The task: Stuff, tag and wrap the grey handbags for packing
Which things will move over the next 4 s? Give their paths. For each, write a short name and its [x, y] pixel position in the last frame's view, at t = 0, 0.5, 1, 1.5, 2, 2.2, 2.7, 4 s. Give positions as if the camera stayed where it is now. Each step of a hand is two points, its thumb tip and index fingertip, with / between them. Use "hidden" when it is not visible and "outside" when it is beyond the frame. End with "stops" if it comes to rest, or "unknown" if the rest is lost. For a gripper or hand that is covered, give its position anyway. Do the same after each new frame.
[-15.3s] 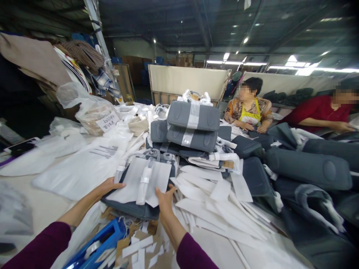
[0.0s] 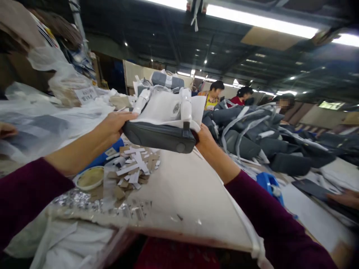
grey handbag with white paper wrap: [163, 126] [208, 231] [199, 215] [188, 228] [179, 227] [177, 223] [182, 220] [181, 225]
left hand: [140, 116]/[139, 116] [171, 199]/[168, 186] [167, 194]/[168, 183] [160, 196]/[163, 190] [162, 197]/[163, 193] [161, 196]/[163, 195] [175, 188]/[169, 195] [160, 203]/[160, 202]
right hand: [189, 122]/[190, 120] [228, 204]/[222, 201] [222, 197]/[218, 198] [214, 203]/[205, 199] [184, 200]/[175, 202] [178, 197]/[177, 205] [181, 195]/[188, 206] [183, 218]/[181, 212]

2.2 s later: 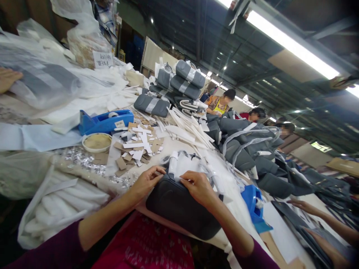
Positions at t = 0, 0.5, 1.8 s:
left hand: [166, 175]/[166, 175] [180, 171]/[172, 176] [162, 182]/[160, 181]
right hand: [181, 180]/[178, 187] [184, 180]/[188, 190] [181, 199]/[180, 193]

